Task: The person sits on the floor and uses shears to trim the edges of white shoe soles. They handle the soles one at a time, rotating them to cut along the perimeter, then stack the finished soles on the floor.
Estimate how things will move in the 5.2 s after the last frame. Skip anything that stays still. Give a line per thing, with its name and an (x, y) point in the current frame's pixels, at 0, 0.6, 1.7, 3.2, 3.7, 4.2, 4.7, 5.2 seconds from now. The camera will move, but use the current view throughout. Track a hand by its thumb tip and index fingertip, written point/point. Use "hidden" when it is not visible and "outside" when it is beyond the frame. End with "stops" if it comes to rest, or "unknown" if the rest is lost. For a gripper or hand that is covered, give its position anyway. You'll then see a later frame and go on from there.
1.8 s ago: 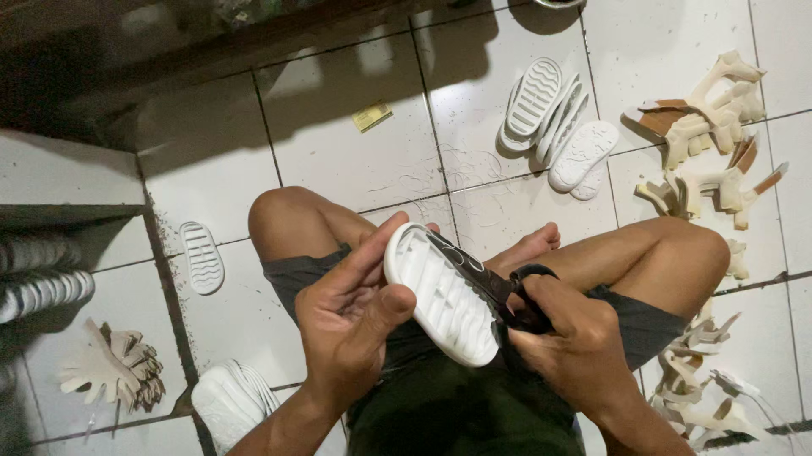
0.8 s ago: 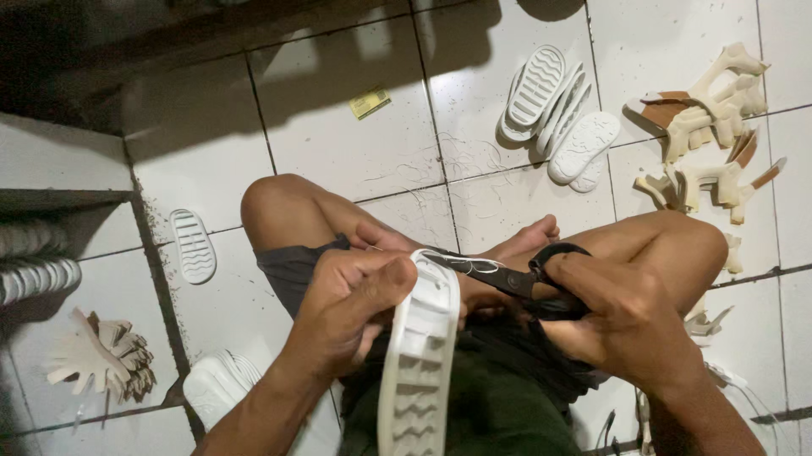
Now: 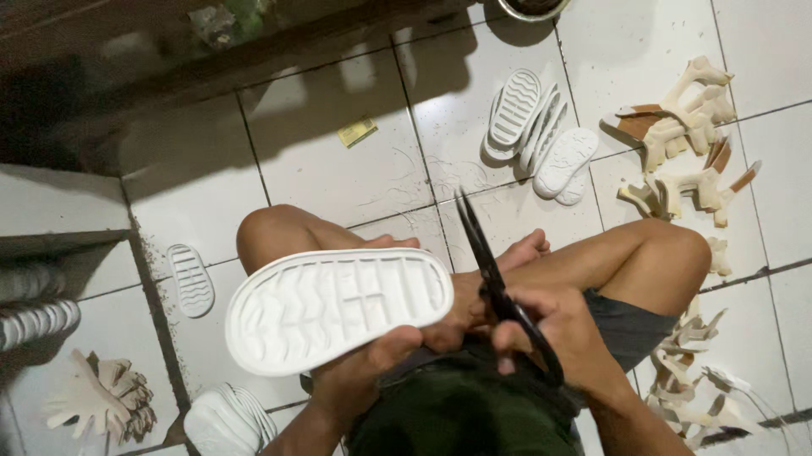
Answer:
black shears: (497, 291) (508, 317) (502, 290) (724, 253) (613, 219) (500, 229) (483, 229) (482, 225)
white shoe sole: (340, 310) (366, 372) (400, 291) (565, 149) (565, 159) stops
pair of white shoe soles: (566, 165) (566, 165) (566, 165) (729, 198) hidden hidden hidden hidden
left hand: (420, 341)/(434, 292) (438, 363)/(417, 285) (424, 322)/(430, 278) (627, 137)/(624, 83) (684, 330)/(660, 340) outside/(457, 455) outside (233, 352)/(251, 339)
right hand: (488, 333)/(480, 317) (520, 352)/(541, 330) (480, 316)/(482, 295) (702, 241)/(690, 238) (594, 221)/(583, 229) (480, 236)/(482, 245) (462, 236)/(468, 248) (463, 237)/(468, 246)

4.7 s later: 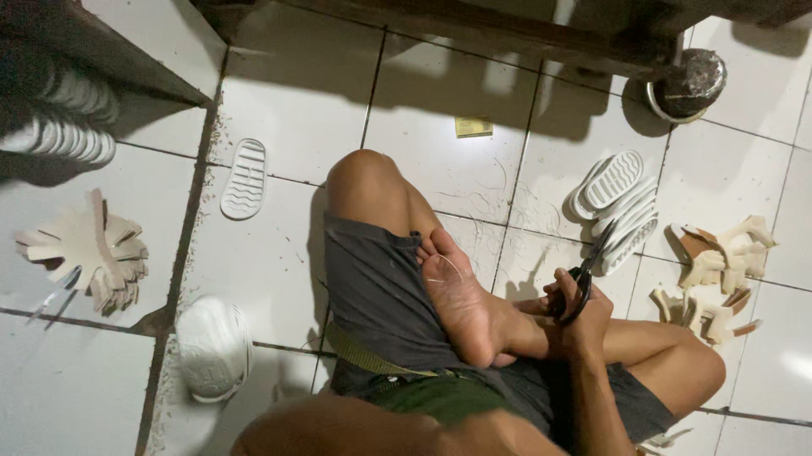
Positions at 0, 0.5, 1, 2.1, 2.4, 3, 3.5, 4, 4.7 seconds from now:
black shears: (585, 274) (581, 269) (571, 272) (663, 355) (654, 346) (664, 329) (664, 346) (672, 346) (668, 358)
white shoe sole: (244, 179) (244, 179) (250, 170) (531, 246) (546, 282) (526, 333) (516, 365) (515, 369) (476, 361)
left hand: outside (439, 286)/(455, 282) (267, 165)/(219, 132) (710, 243)/(676, 178) (726, 290)/(693, 220) (684, 302)/(652, 254) (680, 303)/(657, 286) (700, 296)/(687, 335) (683, 296)/(653, 352)
right hand: (562, 271)/(557, 283) (559, 271)/(555, 281) (548, 274)/(545, 289) (641, 391)/(669, 369) (648, 375)/(665, 364) (664, 363)/(691, 345) (667, 376)/(701, 372) (677, 374)/(708, 369) (662, 392)/(694, 377)

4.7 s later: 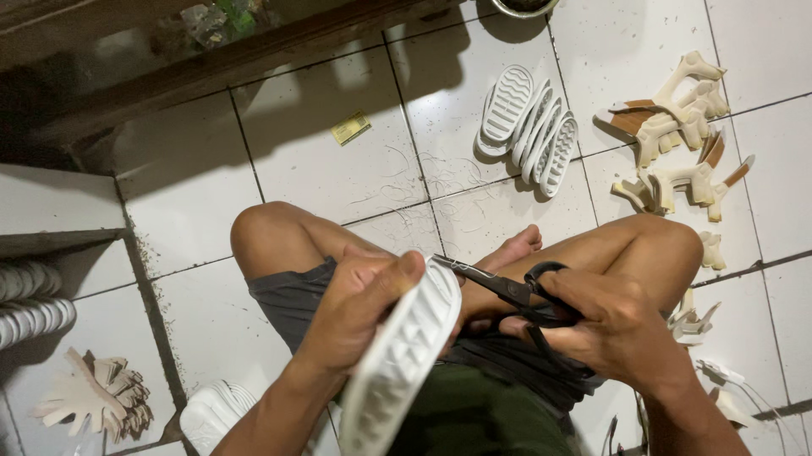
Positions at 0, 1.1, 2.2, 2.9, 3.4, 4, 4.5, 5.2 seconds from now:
black shears: (515, 293) (499, 298) (499, 305) (504, 278) (517, 291) (492, 282) (498, 284) (504, 281)
white shoe sole: (401, 357) (294, 280) (379, 259) (418, 331) (423, 277) (438, 302) (432, 341) (414, 352)
left hand: (411, 259)/(448, 311) (388, 303)/(327, 218) (414, 325)/(394, 233) (435, 442)/(485, 314) (367, 263)/(379, 193) (398, 292)/(404, 227) (392, 291)/(418, 246) (380, 279)/(426, 288)
right hand: (517, 330)/(547, 300) (491, 356)/(507, 295) (495, 347)/(527, 320) (485, 319)/(479, 292) (506, 332)/(512, 293) (505, 314)/(523, 283) (511, 315)/(531, 283) (511, 312)/(541, 283)

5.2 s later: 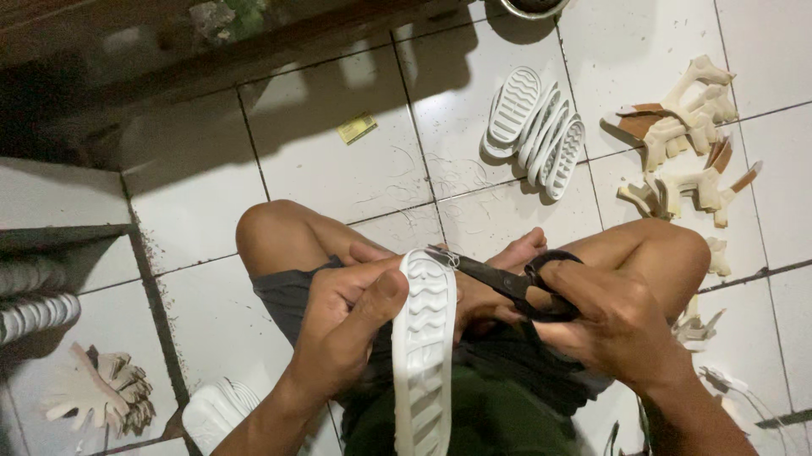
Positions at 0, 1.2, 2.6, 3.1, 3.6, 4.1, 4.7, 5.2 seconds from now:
black shears: (513, 285) (514, 286) (510, 312) (511, 304) (508, 307) (522, 277) (525, 296) (525, 296)
white shoe sole: (424, 355) (420, 320) (373, 329) (374, 321) (408, 292) (393, 241) (621, 161) (629, 129)
left hand: (392, 282)/(435, 291) (390, 231)/(454, 254) (443, 331)/(401, 222) (444, 331)/(403, 235) (442, 346)/(435, 269) (402, 219)/(424, 226) (620, 150)/(595, 122) (589, 80)/(541, 58)
right hand: (519, 316)/(550, 287) (532, 314)/(553, 267) (505, 350)/(536, 314) (521, 331)/(545, 307) (513, 330)/(542, 296) (525, 302)/(551, 271) (646, 240)/(658, 227) (616, 132)/(657, 108)

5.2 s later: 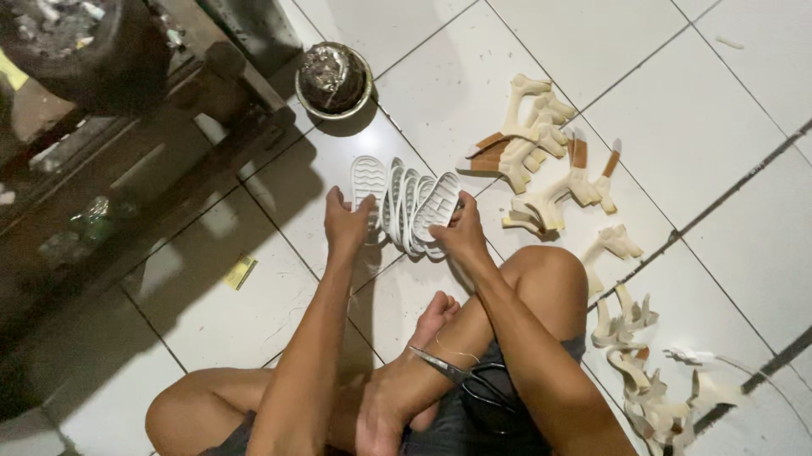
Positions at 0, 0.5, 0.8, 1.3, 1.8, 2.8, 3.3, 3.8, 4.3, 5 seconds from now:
white shoe sole: (436, 209) (417, 215) (404, 215) (376, 240) hidden hidden hidden hidden hidden hidden
stack of white shoe soles: (397, 203) (395, 202) (389, 209) (380, 220) (370, 211) (387, 218) (384, 220) (383, 219) (381, 219) (328, 251)
small yellow packet: (240, 271) (240, 271) (240, 271) (240, 271) (240, 271) (240, 266) (254, 274) outside outside outside
left hand: (375, 187)/(334, 178) (420, 205)/(365, 179) (387, 215)/(364, 193) (332, 204)/(348, 198) (374, 212)/(314, 166) (212, 277)/(196, 262) (214, 286)/(210, 267) outside outside (325, 304)/(269, 258)
right hand: (422, 220)/(455, 178) (415, 198)/(437, 168) (404, 197)/(388, 183) (353, 239)/(359, 183) (351, 236)/(359, 157) (375, 249)/(334, 190) (365, 257)/(335, 193) (380, 241)/(334, 182) (385, 238)/(336, 183) (316, 286)/(280, 227)

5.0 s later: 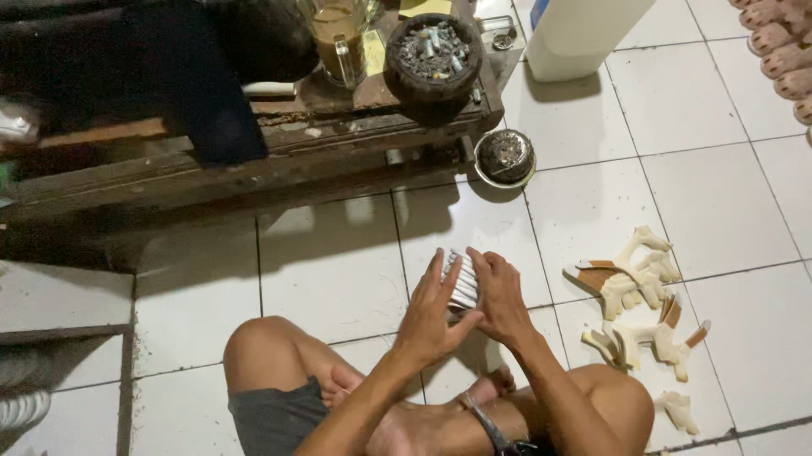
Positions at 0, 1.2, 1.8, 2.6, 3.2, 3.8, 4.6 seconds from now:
stack of white shoe soles: (461, 281) outside outside outside outside outside outside
left hand: (480, 321)/(458, 265) outside outside outside outside outside outside
right hand: (460, 304)/(470, 247) (277, 388)/(276, 379) (238, 390)/(232, 379) (258, 395)/(243, 396) (256, 419)/(244, 417) (266, 384)/(250, 379) (252, 373)/(243, 367)

